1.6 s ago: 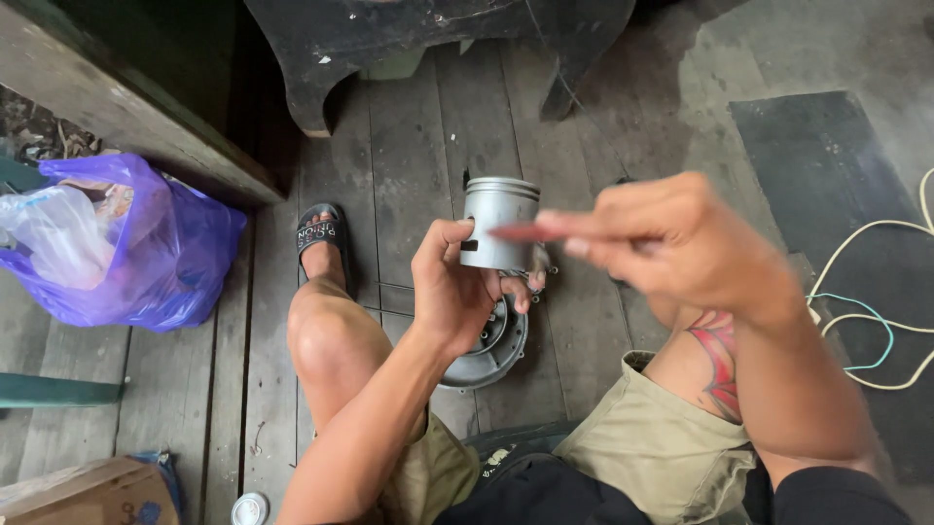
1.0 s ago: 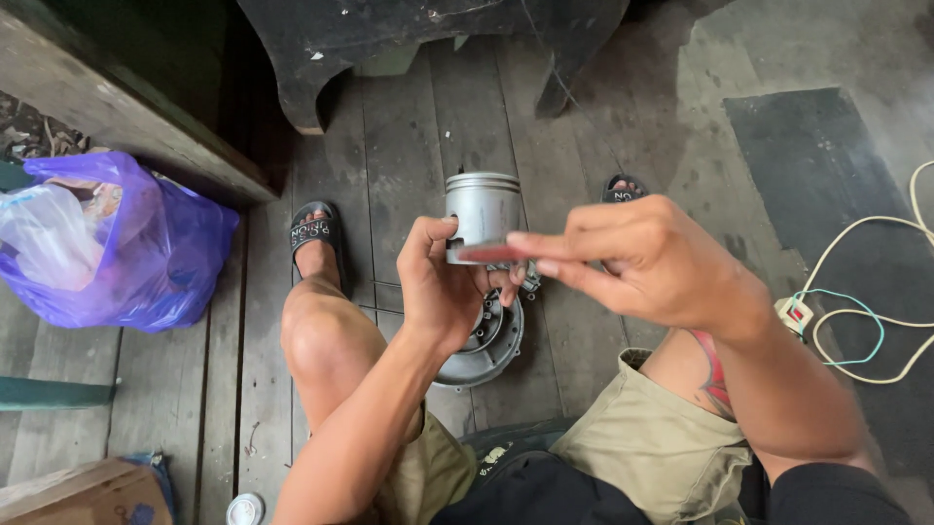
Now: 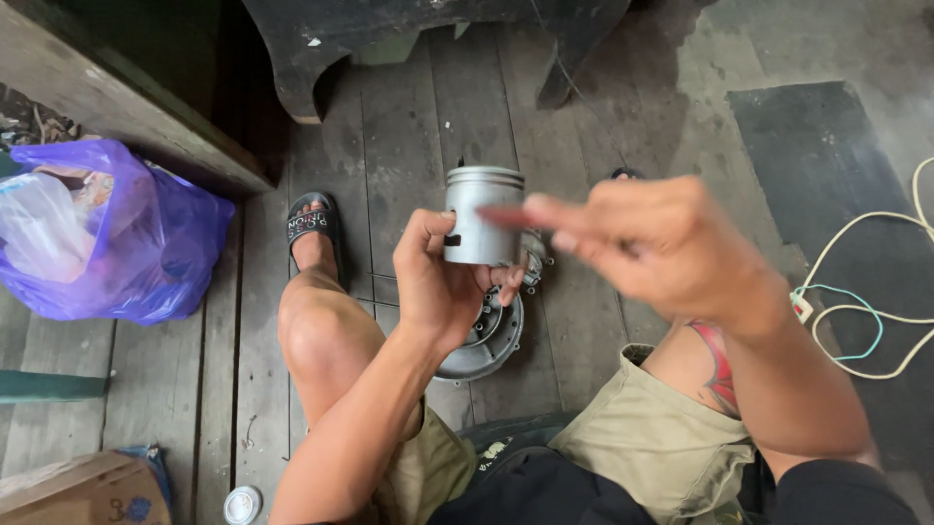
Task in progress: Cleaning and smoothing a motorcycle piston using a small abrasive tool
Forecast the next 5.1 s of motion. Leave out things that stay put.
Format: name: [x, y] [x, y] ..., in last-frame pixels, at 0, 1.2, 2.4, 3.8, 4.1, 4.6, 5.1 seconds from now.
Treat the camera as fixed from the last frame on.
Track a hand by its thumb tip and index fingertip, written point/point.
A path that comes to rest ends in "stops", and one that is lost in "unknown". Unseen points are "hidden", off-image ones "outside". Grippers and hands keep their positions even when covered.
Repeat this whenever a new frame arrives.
silver metal piston: [485, 216] [493, 219] [470, 203] [469, 216] stops
small red-handled wire brush: [547, 222] [578, 182] [554, 177] [548, 219] [549, 208] [556, 212] [557, 209]
left hand: [456, 220]/[509, 224] [477, 224]/[512, 197] [456, 206]/[487, 185] [440, 219]/[506, 166] [435, 217]/[500, 163] [437, 218]/[502, 163] [440, 220]/[493, 156]
right hand: [564, 242]/[536, 207] [594, 197]/[563, 170] [576, 195]/[553, 166] [564, 238]/[541, 204] [570, 223]/[544, 191] [569, 230]/[546, 194] [579, 226]/[556, 190]

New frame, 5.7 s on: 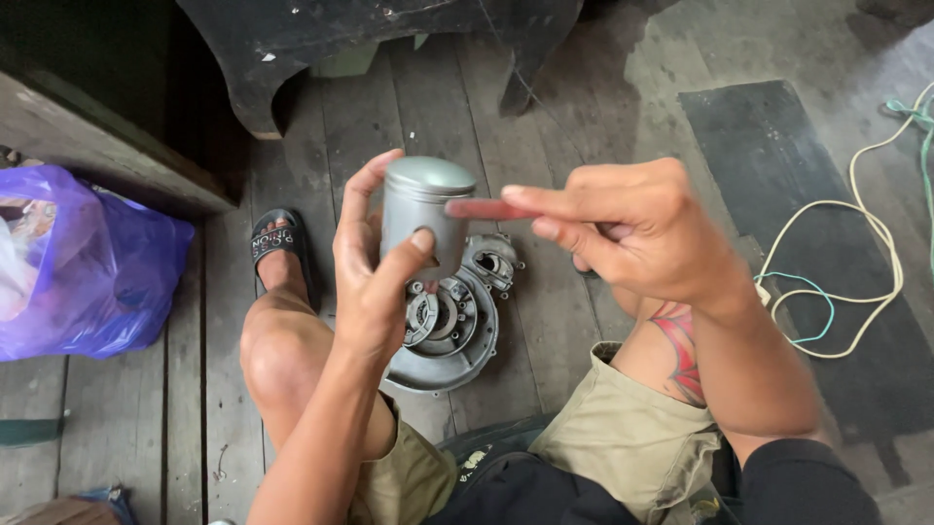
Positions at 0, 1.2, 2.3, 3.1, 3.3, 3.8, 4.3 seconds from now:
small red-handled wire brush: [518, 211] [527, 193] [482, 245] [528, 196] [538, 181] [515, 207] [539, 224]
left hand: [425, 236]/[399, 159] [462, 252]/[378, 180] [464, 263]/[391, 173] [458, 257]/[387, 172] [453, 247]/[373, 174] [460, 251]/[376, 184] [445, 248]/[343, 191]
right hand: [541, 223]/[513, 196] [545, 209]/[513, 185] [502, 254]/[465, 230] [540, 208]/[514, 180] [549, 191]/[528, 162] [521, 222]/[493, 195] [528, 238]/[496, 218]

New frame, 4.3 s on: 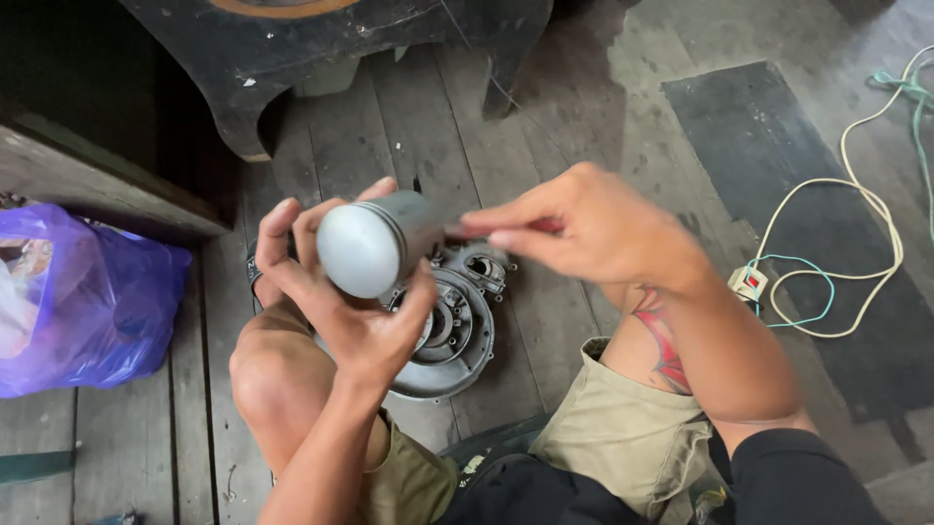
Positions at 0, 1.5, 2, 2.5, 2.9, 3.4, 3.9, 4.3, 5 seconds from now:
silver metal piston: [379, 244] [387, 223] [410, 232] [389, 230] [392, 230] [436, 234] [419, 228] [402, 228] [378, 252]
small red-handled wire brush: [505, 227] [458, 209] [446, 223] [477, 197] [465, 212] [441, 208] [453, 203] [468, 203] [480, 219]
left hand: [410, 259]/[300, 212] [361, 215]/[408, 204] [441, 242]/[394, 190] [379, 227]/[415, 219] [425, 235]/[365, 183] [461, 250]/[405, 187] [426, 220]/[440, 206] [362, 212]/[434, 200] [321, 236]/[441, 198]
right hand: [494, 243]/[463, 225] [480, 222]/[452, 192] [465, 234]/[437, 205] [495, 212]/[471, 189] [480, 223]/[454, 197] [471, 222]/[437, 192] [474, 216]/[444, 191] [481, 217]/[455, 183] [498, 231]/[473, 200]

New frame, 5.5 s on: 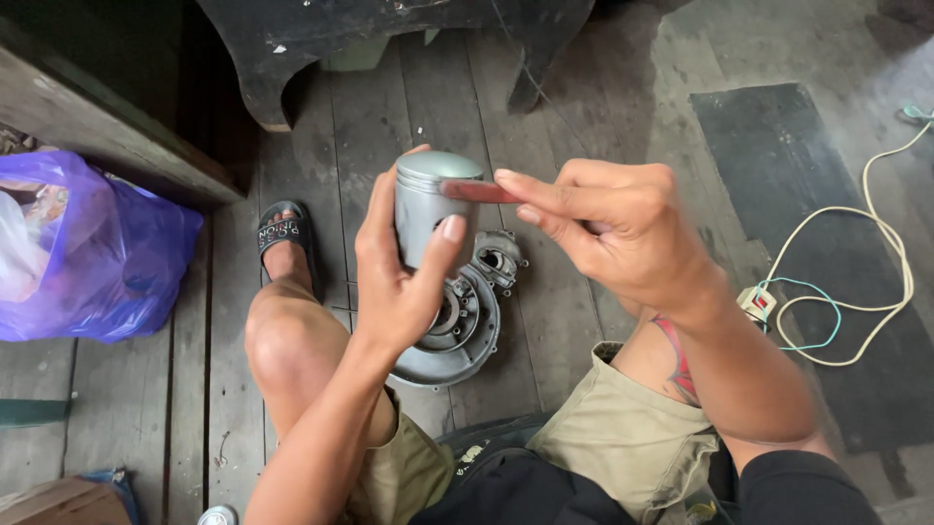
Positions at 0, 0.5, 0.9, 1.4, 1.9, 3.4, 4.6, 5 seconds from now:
silver metal piston: [435, 209] [443, 206] [477, 219] [442, 198] [424, 228] [448, 222] [439, 219] [417, 216]
small red-handled wire brush: [509, 195] [474, 195] [484, 176] [550, 169] [535, 190] [483, 213] [493, 213] [491, 205]
left hand: [454, 220]/[435, 163] [469, 220]/[400, 159] [506, 233]/[447, 171] [411, 191]/[463, 191] [429, 237]/[475, 185] [480, 240]/[432, 180] [471, 240]/[433, 176] [394, 183]/[451, 194]
right hand: [525, 208]/[503, 177] [510, 211]/[477, 177] [503, 193]/[485, 158] [570, 167]/[554, 142] [544, 183]/[543, 195] [478, 218]/[489, 220] [496, 218]/[504, 226] [497, 216]/[516, 234]

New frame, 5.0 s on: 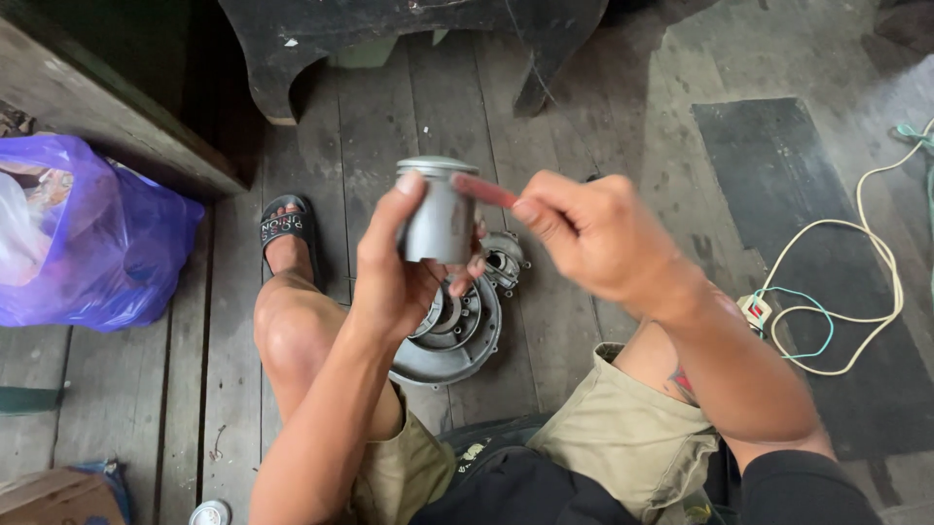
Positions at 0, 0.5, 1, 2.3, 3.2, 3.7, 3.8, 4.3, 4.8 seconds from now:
silver metal piston: [436, 210] [448, 214] [446, 217] [440, 210] [462, 224] [442, 217] [441, 218] [458, 229] [470, 235]
small red-handled wire brush: [511, 201] [509, 202] [504, 273] [500, 261] [535, 204] [549, 188] [553, 187] [540, 213] [550, 224]
left hand: [417, 176]/[469, 190] [435, 177]/[499, 198] [430, 180]/[472, 195] [412, 172]/[478, 192] [452, 188]/[495, 213] [436, 193]/[479, 215] [428, 190]/[488, 221] [466, 210]/[490, 227] [484, 221]/[508, 228]
right hand: [517, 212]/[533, 231] [517, 217]/[536, 229] [511, 262]/[533, 280] [502, 259]/[531, 277] [542, 197]/[573, 242] [552, 180]/[581, 225] [555, 178]/[572, 228] [541, 214]/[498, 147] [543, 222]/[497, 175]

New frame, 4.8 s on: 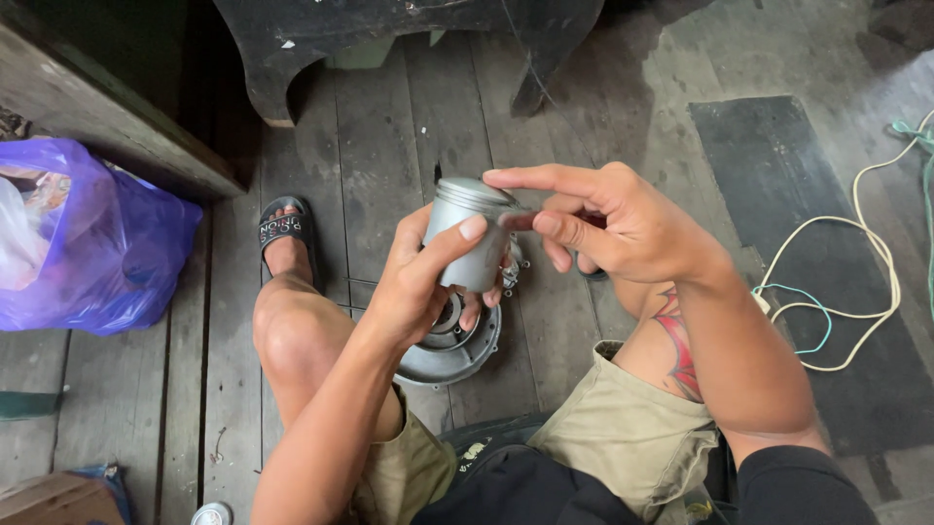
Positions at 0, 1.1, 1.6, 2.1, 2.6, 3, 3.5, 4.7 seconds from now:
silver metal piston: [468, 235] [466, 217] [477, 243] [465, 264] [475, 233] [487, 243] [476, 240] [466, 240]
small red-handled wire brush: [549, 223] [517, 225] [547, 235] [574, 247] [556, 248] [543, 224] [539, 273] [527, 209]
left hand: [483, 221]/[506, 228] [496, 238]/[441, 167] [492, 247]/[519, 217] [471, 286]/[516, 219] [511, 261]/[485, 182] [506, 274]/[482, 207] [522, 260]/[467, 202] [504, 257]/[461, 202]
right hand: [542, 222]/[495, 175] [501, 226]/[490, 187] [531, 238]/[492, 188] [558, 260]/[507, 205] [525, 263]/[506, 199] [522, 227]/[522, 214] [513, 284]/[517, 269] [520, 212]/[537, 213]

